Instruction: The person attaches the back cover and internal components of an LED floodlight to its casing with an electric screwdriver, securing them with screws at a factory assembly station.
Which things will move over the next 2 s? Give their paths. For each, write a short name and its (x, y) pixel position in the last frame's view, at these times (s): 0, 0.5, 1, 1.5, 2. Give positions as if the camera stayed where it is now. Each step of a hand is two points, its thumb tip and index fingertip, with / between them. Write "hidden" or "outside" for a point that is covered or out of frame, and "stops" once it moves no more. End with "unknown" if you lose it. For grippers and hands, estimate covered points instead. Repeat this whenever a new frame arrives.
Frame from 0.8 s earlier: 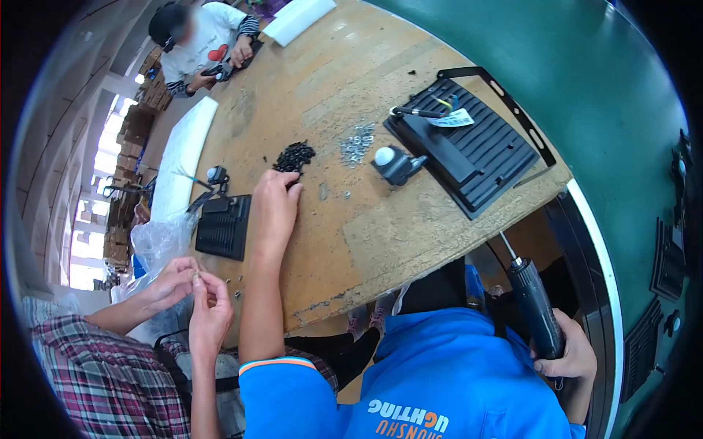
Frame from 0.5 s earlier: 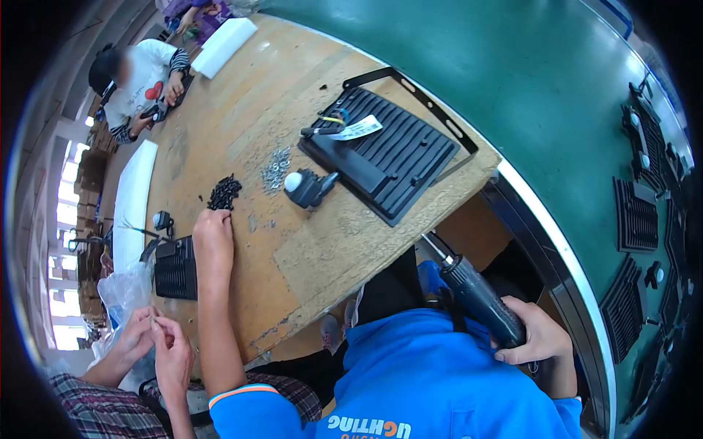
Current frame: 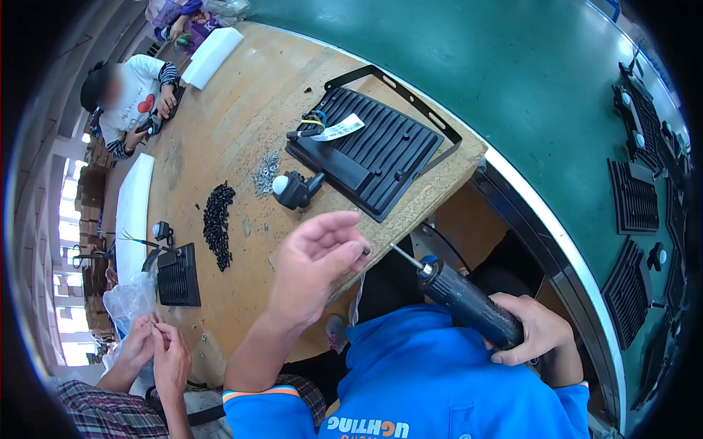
black electric screwdriver: (466, 301) (466, 302) (463, 301) (472, 289) (481, 275)
small black screw: (366, 251) (392, 242) (393, 244) (408, 217) (421, 199)
left hand: (350, 248)/(349, 218) (379, 234)/(381, 212) (382, 242)/(381, 223) (278, 240)/(275, 231) (260, 227)/(258, 224)
right hand: (494, 362)/(474, 312) (492, 362)/(475, 313) (487, 356)/(476, 305) (491, 353)/(478, 309) (496, 339)/(486, 295)

